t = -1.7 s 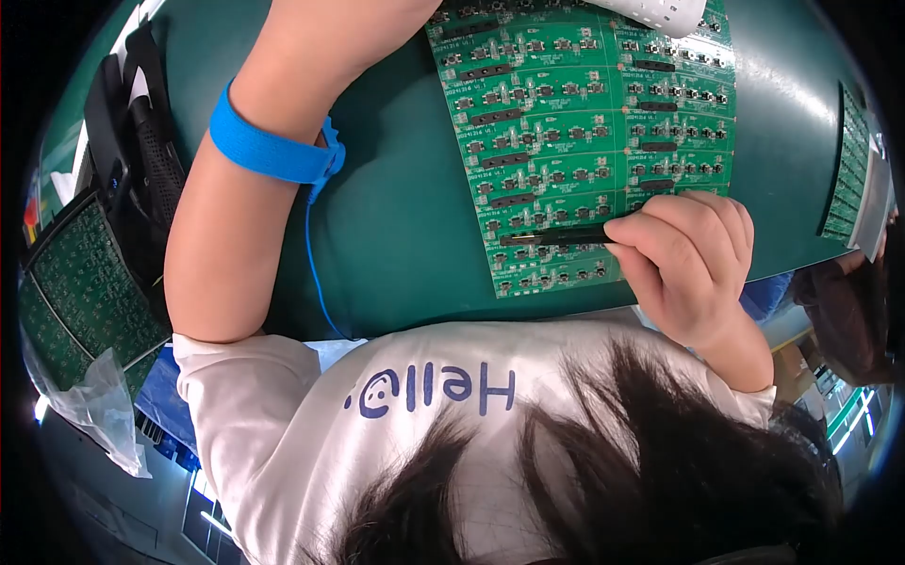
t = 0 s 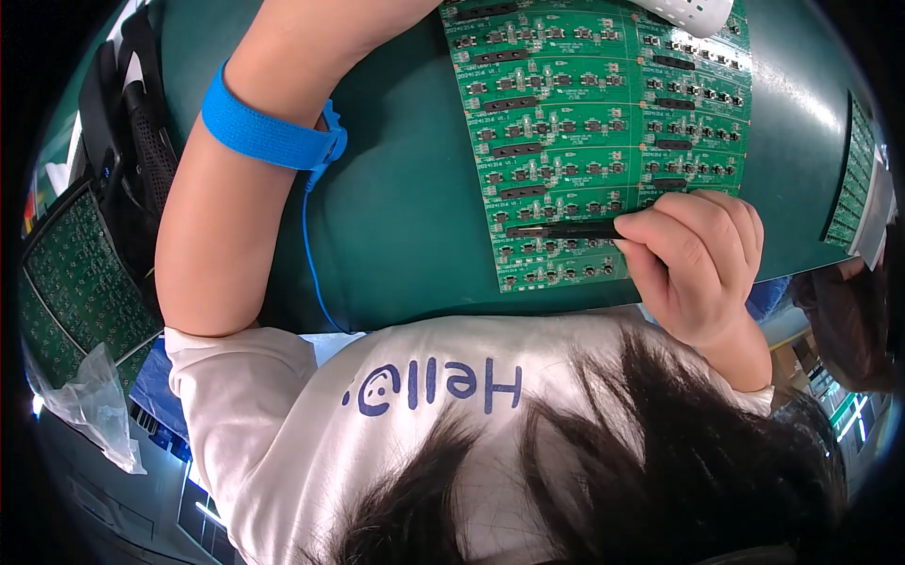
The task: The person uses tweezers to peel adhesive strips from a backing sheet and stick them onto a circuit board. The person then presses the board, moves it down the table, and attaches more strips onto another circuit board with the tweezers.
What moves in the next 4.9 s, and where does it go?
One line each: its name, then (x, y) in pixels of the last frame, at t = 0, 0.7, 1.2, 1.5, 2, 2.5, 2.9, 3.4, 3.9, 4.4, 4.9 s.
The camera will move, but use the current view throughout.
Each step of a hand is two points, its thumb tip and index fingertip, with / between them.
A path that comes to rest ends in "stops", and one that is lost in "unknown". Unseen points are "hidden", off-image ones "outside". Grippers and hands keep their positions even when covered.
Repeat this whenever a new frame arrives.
black tweezers: (587, 230) (588, 229) (589, 226) (608, 234) (692, 2) (690, 64) (595, 265) (599, 258) stops
white backing sheet with black strips: (686, 13) (693, 14) (696, 21) (700, 26) outside outside hidden hidden hidden hidden hidden
black adhesive strip: hidden hidden hidden hidden outside (553, 3) (525, 269) (532, 262) stops
right hand: (627, 233)/(628, 219) (628, 233)/(635, 218) (640, 238)/(630, 215) (651, 242)/(648, 222) (724, 29)/(739, 7) (729, 90)/(750, 74) (632, 269)/(635, 258) (634, 262)/(640, 254) stops

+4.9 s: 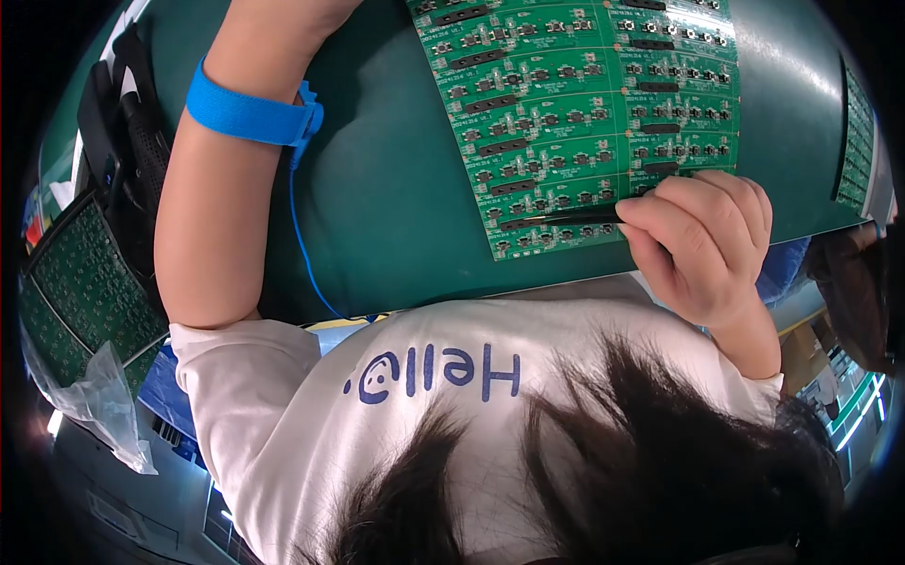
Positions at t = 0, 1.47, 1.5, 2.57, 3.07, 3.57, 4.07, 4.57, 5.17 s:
black tweezers: (591, 216) outside outside (591, 245) (588, 244) (587, 244) (698, 150) outside (700, 174)
black adhesive strip: hidden outside outside (526, 254) stops
black adhesive strip: hidden hidden hidden hidden hidden hidden hidden outside (639, 181)
right hand: (633, 218)/(636, 205) outside (722, 3)/outside (634, 259)/(625, 236) (627, 251)/(623, 238) (630, 256)/(621, 237) (708, 165)/(734, 146) unknown

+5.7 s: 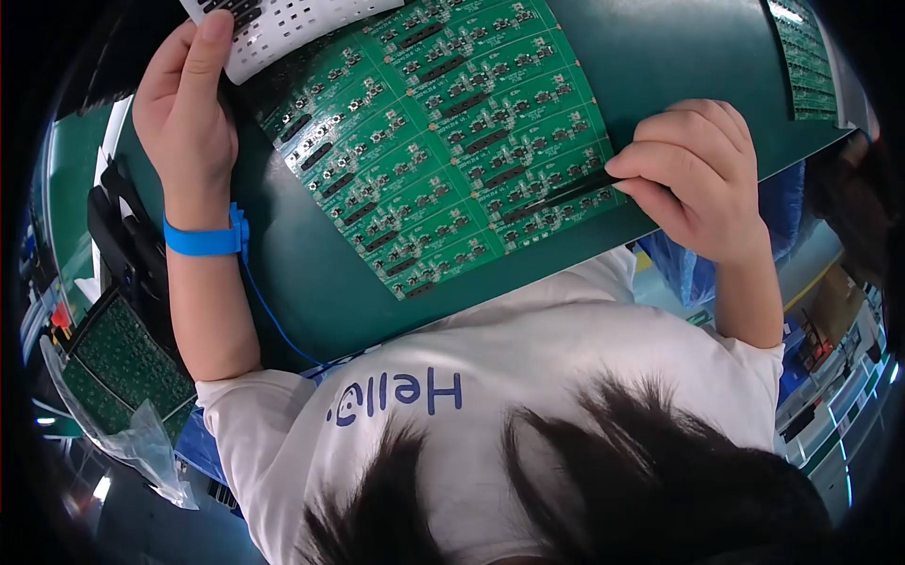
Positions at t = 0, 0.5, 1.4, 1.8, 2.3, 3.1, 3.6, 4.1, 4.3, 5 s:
black tweezers: (580, 188) (588, 187) (588, 185) (587, 186) (585, 189) outside outside (597, 229) (596, 219) (598, 216)
white backing sheet with black strips: (283, 20) (290, 20) (291, 20) (290, 22) (292, 12) outside outside (305, 25) (300, 28) (282, 39)
black adhesive strip: hidden hidden hidden hidden hidden (251, 36) (254, 50) (538, 251) (537, 243) (536, 240)
left hand: (186, 48)/(207, 29) (193, 40)/(223, 21) (183, 52)/(206, 33) (183, 52)/(205, 33) (201, 32)/(226, 11) (218, 37)/(245, 32) (202, 39)/(232, 17) (181, 56)/(202, 31) (176, 59)/(199, 31) (169, 64)/(191, 37)
right hand: (625, 179)/(626, 161) (626, 182)/(628, 162) (625, 182)/(627, 160) (626, 182)/(626, 163) (630, 182)/(628, 162) outside (428, 3)/outside (629, 223)/(633, 208) (627, 215)/(631, 200) (626, 209)/(629, 195)

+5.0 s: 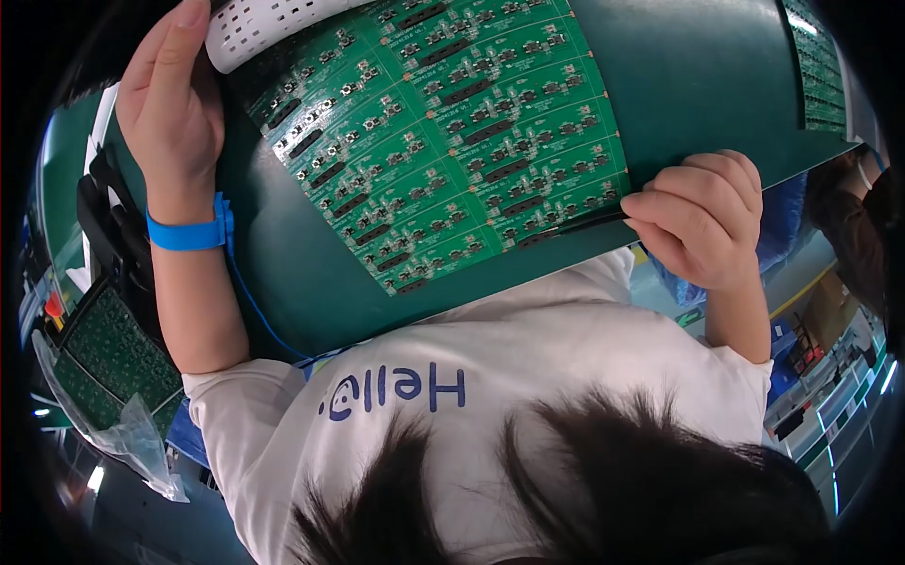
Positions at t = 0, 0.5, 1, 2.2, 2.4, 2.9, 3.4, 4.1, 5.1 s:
black tweezers: (602, 215) (601, 215) (601, 216) (603, 219) (606, 223) (716, 32) stops
white backing sheet with black strips: (276, 20) (273, 20) (275, 15) (274, 4) (277, 3) hidden (212, 261) stops
left hand: (158, 47)/(182, 19) (159, 45)/(184, 18) (164, 40)/(195, 7) (172, 27)/outside (174, 27)/outside unknown
right hand: (633, 209)/(637, 196) (631, 209)/(636, 195) (632, 212)/(640, 195) (646, 215)/(644, 195) (649, 211)/(653, 193) (556, 135)/outside (427, 236)/(427, 91) (455, 274)/(490, 96) unknown

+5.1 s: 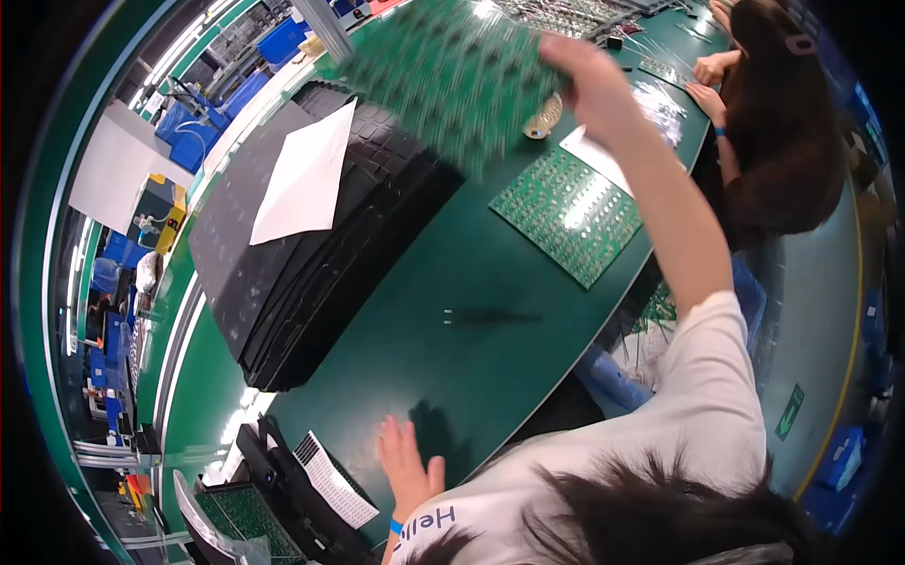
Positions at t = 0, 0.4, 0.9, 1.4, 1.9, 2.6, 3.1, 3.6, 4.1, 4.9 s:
black tweezers: (492, 316) (492, 316) (492, 316) (482, 317) (569, 215) (396, 435) (392, 449) outside outside (334, 456)
white backing sheet with black strips: (335, 483) (335, 483) (335, 483) (335, 483) (335, 483) (335, 483) (335, 483) (335, 483) (335, 483) (341, 435)
green circuit board: (455, 82) (471, 60) (463, 95) stops
green circuit board: (568, 213) (568, 213) (568, 213) (568, 213) (564, 216) (411, 412) (399, 408) stops
left hand: (440, 460)/(404, 424) (449, 447)/(426, 420) (430, 445)/(421, 425) (451, 415)/(428, 382) (298, 553)/(316, 488) unknown
right hand: (544, 56)/(531, 48) (506, 47)/(504, 42) (497, 52)/(502, 58) (484, 329)/(496, 295) (564, 221)/(568, 224) (404, 452)/(418, 436) (393, 466)/(404, 454) outside outside (316, 464)/(325, 468)

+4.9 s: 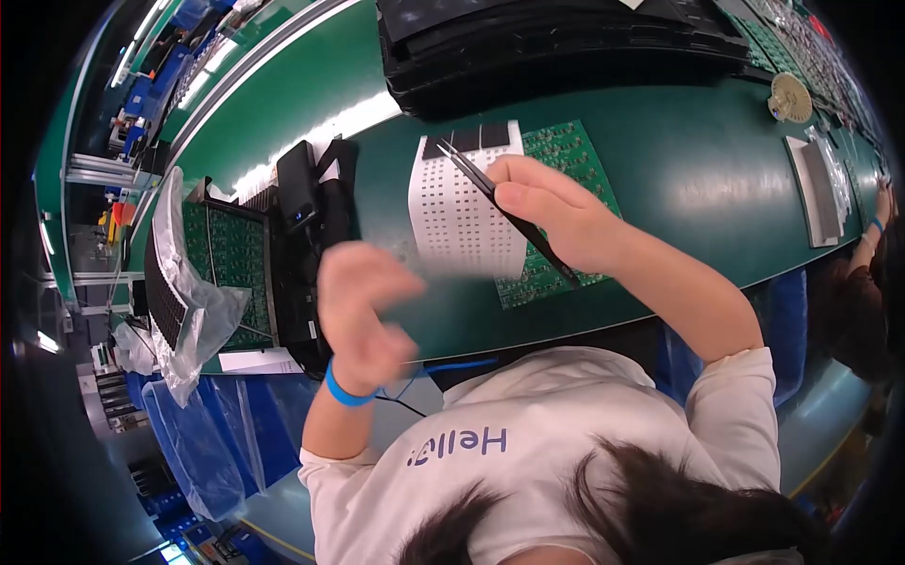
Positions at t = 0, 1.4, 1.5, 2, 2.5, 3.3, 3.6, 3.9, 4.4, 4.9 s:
black tweezers: (506, 209) (478, 156) (507, 150) (506, 157) (543, 162) (549, 172) (553, 193) (545, 212) (553, 227) (557, 229)
white backing sheet with black strips: (464, 202) (386, 132) (387, 156) (386, 154) (479, 171) (472, 170) (460, 149) (475, 148) (478, 159) (480, 165)
black adhesive strip: hidden hidden hidden hidden hidden (483, 144) (478, 161) (477, 178) (479, 183) (481, 185)
left hand: (417, 330)/(416, 275) (364, 130)/(368, 107) (394, 146)/(390, 123) (353, 141)/(362, 126) (452, 143)/(460, 136) (448, 148)/(453, 139) (443, 140)/(447, 136) (450, 136)/(454, 138) (443, 134)/(449, 142) (443, 138)/(448, 146)
right hand: (492, 199)/(488, 216) (509, 131)/(516, 118) (519, 109)/(520, 113) (523, 112)/(512, 120) (529, 121)/(521, 101) (524, 133)/(523, 116) (522, 150)/(521, 138) (524, 168)/(514, 153) (527, 171)/(515, 154) (530, 174)/(516, 155)

